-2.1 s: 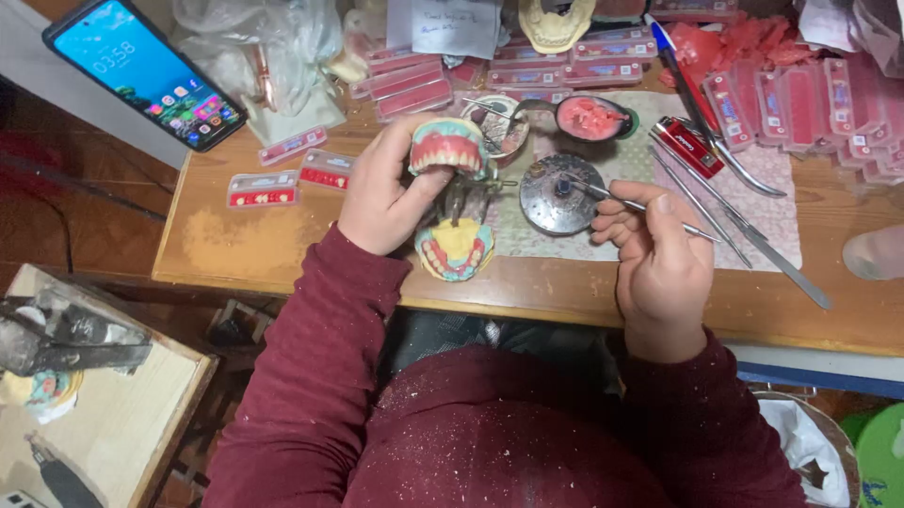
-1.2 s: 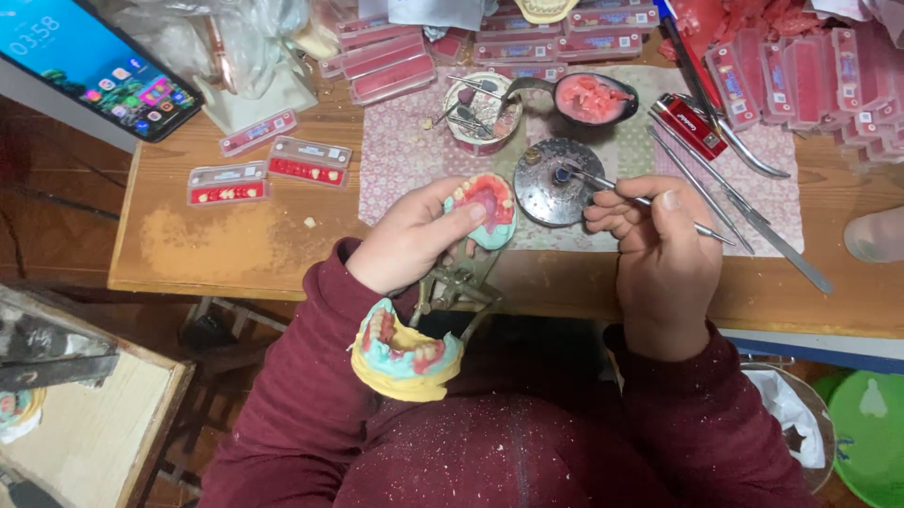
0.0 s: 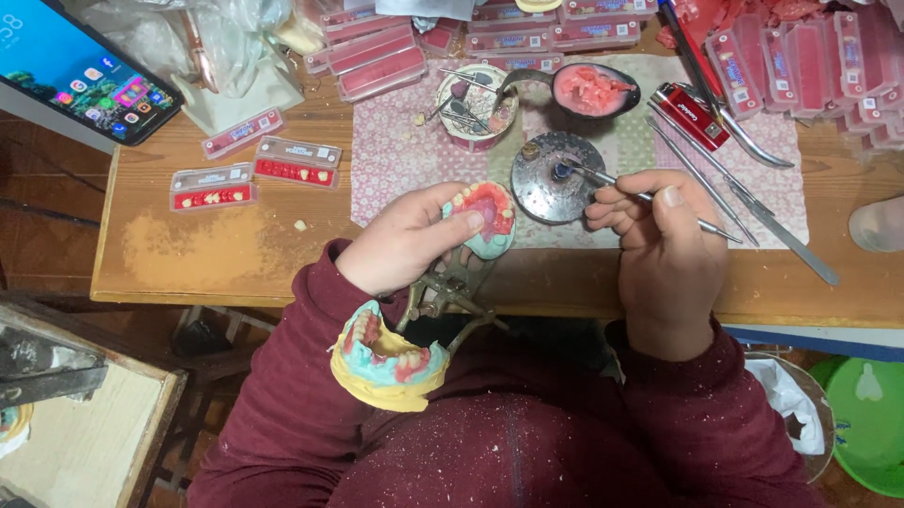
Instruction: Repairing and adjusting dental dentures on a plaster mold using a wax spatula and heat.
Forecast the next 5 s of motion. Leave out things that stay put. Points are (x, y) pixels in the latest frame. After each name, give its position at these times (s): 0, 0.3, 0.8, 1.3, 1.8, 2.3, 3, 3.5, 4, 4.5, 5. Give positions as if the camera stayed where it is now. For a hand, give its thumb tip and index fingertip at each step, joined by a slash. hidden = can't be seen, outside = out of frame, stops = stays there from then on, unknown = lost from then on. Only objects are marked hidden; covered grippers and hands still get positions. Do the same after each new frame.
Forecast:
metal wax spatula: (651, 202) (652, 202) (654, 203) (655, 204) (655, 204) (641, 224) (597, 248) (596, 255) stops
right hand: (672, 191)/(634, 182) (674, 192)/(633, 182) (676, 194)/(640, 181) (677, 192)/(637, 183) (676, 195)/(636, 183) (672, 222)/(625, 215) (625, 242)/(582, 239) (624, 248)/(579, 245) (615, 252)/(574, 248) (616, 256)/(576, 248) (608, 260)/(571, 259)

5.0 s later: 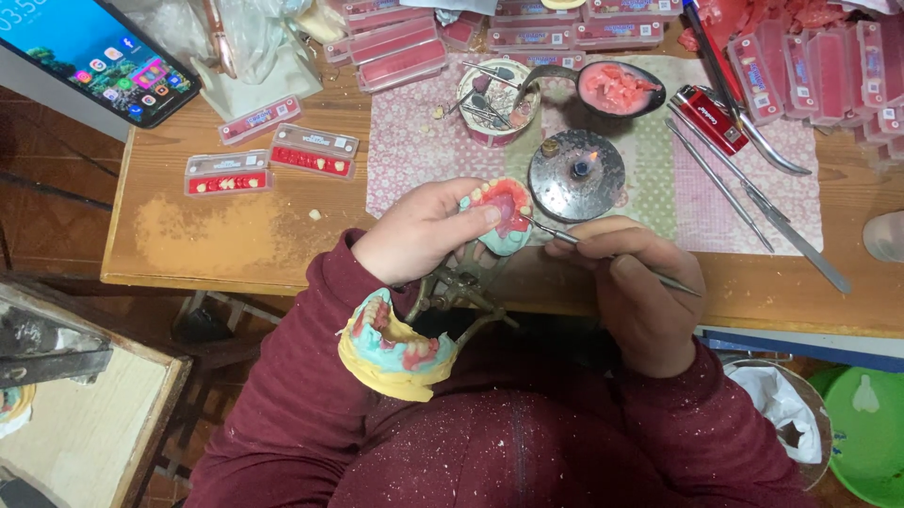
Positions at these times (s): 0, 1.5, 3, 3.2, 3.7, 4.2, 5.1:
metal wax spatula: (612, 255) (709, 134) (703, 145) (699, 145) (710, 140) (680, 169) (633, 234)
left hand: (495, 214)/(513, 215) (499, 199)/(490, 115) (505, 199)/(497, 114) (507, 197)/(495, 113) (507, 199)/(497, 113) (504, 196)/(496, 113) (509, 200)/(508, 119)
right hand: (624, 258)/(585, 256) (734, 118)/(689, 113) (731, 136)/(688, 132) (726, 140)/(686, 134) (774, 130)/(709, 130) (732, 156)/(681, 155) (668, 242)/(624, 243)

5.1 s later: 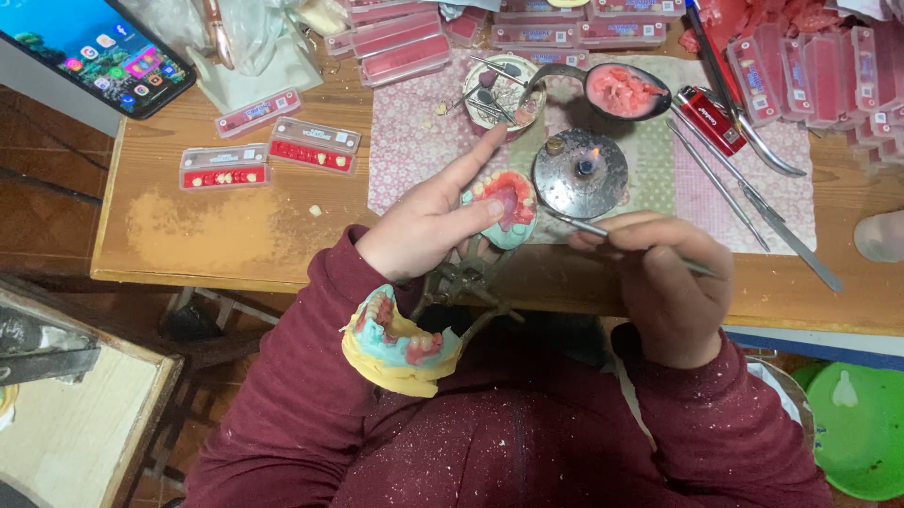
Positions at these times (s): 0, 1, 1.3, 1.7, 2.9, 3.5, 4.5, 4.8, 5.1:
dental articulator with plaster molds and dentures: (449, 278) (447, 279) (447, 278) (446, 280) (447, 280) (449, 280) (439, 264) (342, 244) (173, 280)
metal wax spatula: (624, 241) (611, 253) (616, 254) (622, 255) (615, 254) (628, 233) (701, 179) (677, 200) (675, 230)
left hand: (502, 206)/(500, 126) (499, 207)/(502, 129) (500, 208)/(503, 130) (500, 210)/(501, 132) (500, 211)/(503, 133) (504, 206)/(502, 129) (443, 182)/(464, 156) (272, 146)/(289, 124) (35, 228)/(64, 206)
right hand: (659, 249)/(616, 250) (627, 262)/(596, 258) (646, 259)/(603, 257) (661, 260)/(614, 258) (658, 261)/(605, 245) (697, 225)/(626, 219) (699, 222)/(698, 163) (682, 201)/(682, 203) (580, 285)/(581, 267)

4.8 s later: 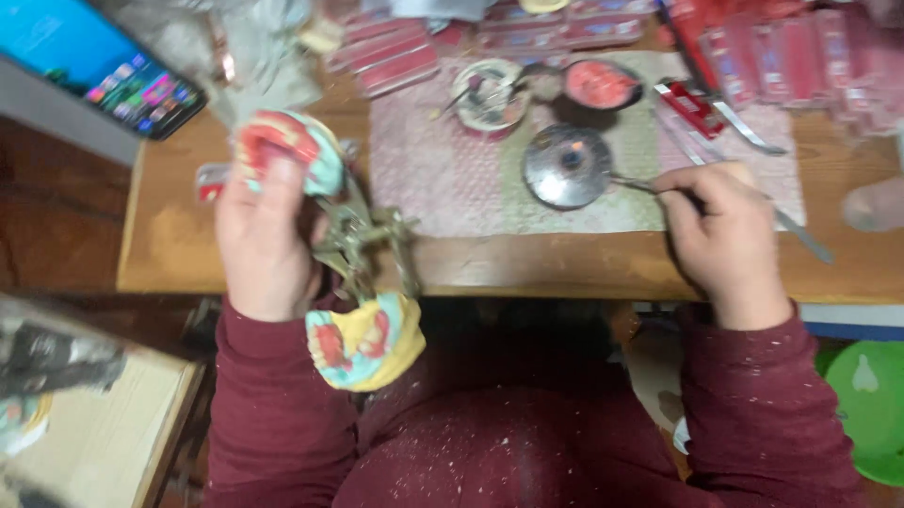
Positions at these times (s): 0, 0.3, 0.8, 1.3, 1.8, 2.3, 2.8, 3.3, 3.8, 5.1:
dental articulator with plaster molds and dentures: (346, 243) (198, 284) (83, 384) (105, 392) (253, 298) (404, 235) (408, 240) stops
metal wax spatula: (664, 190) (661, 220) stops
small artificial tooth: (324, 223) (324, 223) (324, 223) (345, 219) (370, 214) (402, 207) (389, 198) (387, 210) (397, 215) (388, 205)
left hand: (281, 156)/(296, 137) (83, 238)/(106, 221) outside outside (171, 288)/(170, 250) (350, 213)/(331, 177) (374, 221)/(348, 184) (380, 222)/(357, 184) (381, 221)/(354, 185) (387, 221)/(349, 180)
right hand: (668, 190)/(668, 192) (575, 276)/(574, 258) (312, 418)/(255, 387) (329, 269)/(327, 256) (390, 240)/(398, 234) (408, 197)/(401, 174) (384, 206)/(379, 183) (386, 225)/(384, 200) (397, 224)/(387, 193) (401, 207)/(389, 202)

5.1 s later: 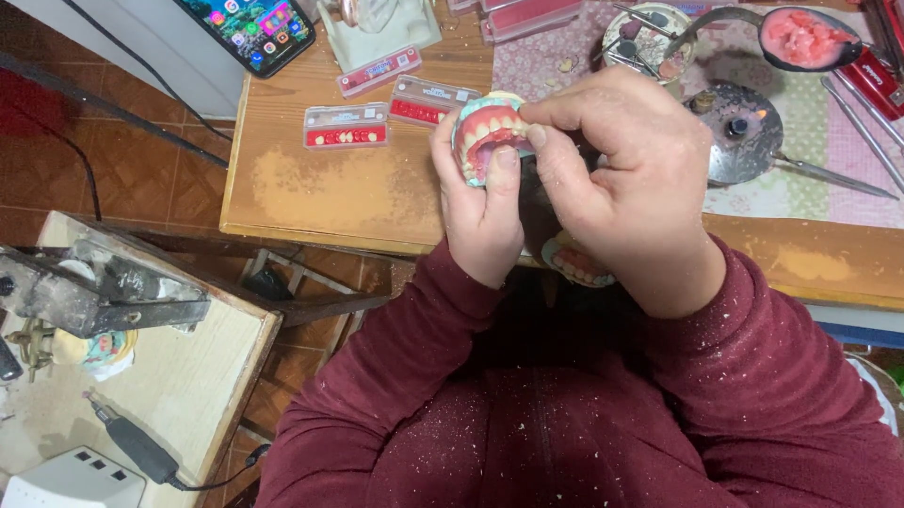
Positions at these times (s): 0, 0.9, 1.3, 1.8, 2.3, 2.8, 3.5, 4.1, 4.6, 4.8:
dental articulator with plaster molds and dentures: (525, 183) (520, 183) (519, 179) (524, 181) (523, 180) (533, 181) (564, 210) (590, 243) (581, 239) (581, 232)
left hand: (504, 153)/(461, 106) (496, 154)/(460, 109) (500, 155)/(461, 111) (502, 152)/(466, 108) (505, 152)/(465, 108) (490, 145)/(460, 106) (564, 217)/(527, 106) (557, 346)/(595, 175) (590, 282)/(586, 181) (591, 278)/(588, 174)
right hand: (549, 130)/(538, 123) (519, 153)/(534, 114) (518, 142)/(539, 128) (536, 143)/(547, 115) (535, 143)/(556, 132) (599, 158)/(612, 81) (565, 249)/(667, 132) (570, 314)/(631, 188) (569, 314)/(633, 225) (567, 308)/(626, 222)

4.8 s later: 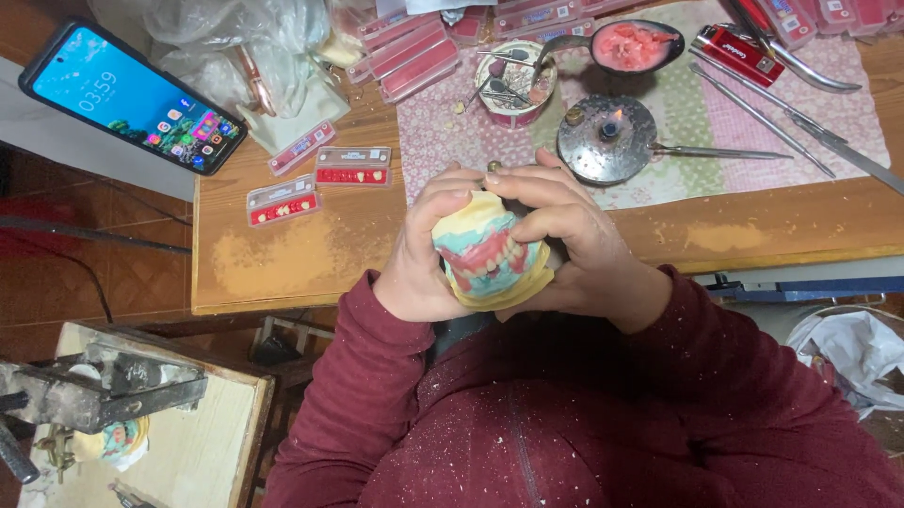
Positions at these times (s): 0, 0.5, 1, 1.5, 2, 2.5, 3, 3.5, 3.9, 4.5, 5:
dental articulator with plaster molds and dentures: (490, 247) (484, 241) (486, 241) (489, 242) (466, 232) stops
left hand: (518, 287)/(467, 198) (516, 269)/(457, 188) (519, 272)/(456, 190) (519, 316)/(457, 197) (393, 264)/(420, 179) (411, 264)/(440, 188) (422, 264)/(450, 194) stops
right hand: (499, 318)/(521, 232) (499, 312)/(512, 222) (499, 312)/(512, 224) (495, 297)/(539, 222) (506, 283)/(523, 253) (482, 260)/(496, 245) (487, 240)/(500, 235) (488, 239)/(501, 234) (490, 236)/(499, 236) (491, 240)/(502, 237) (492, 245)/(507, 238)

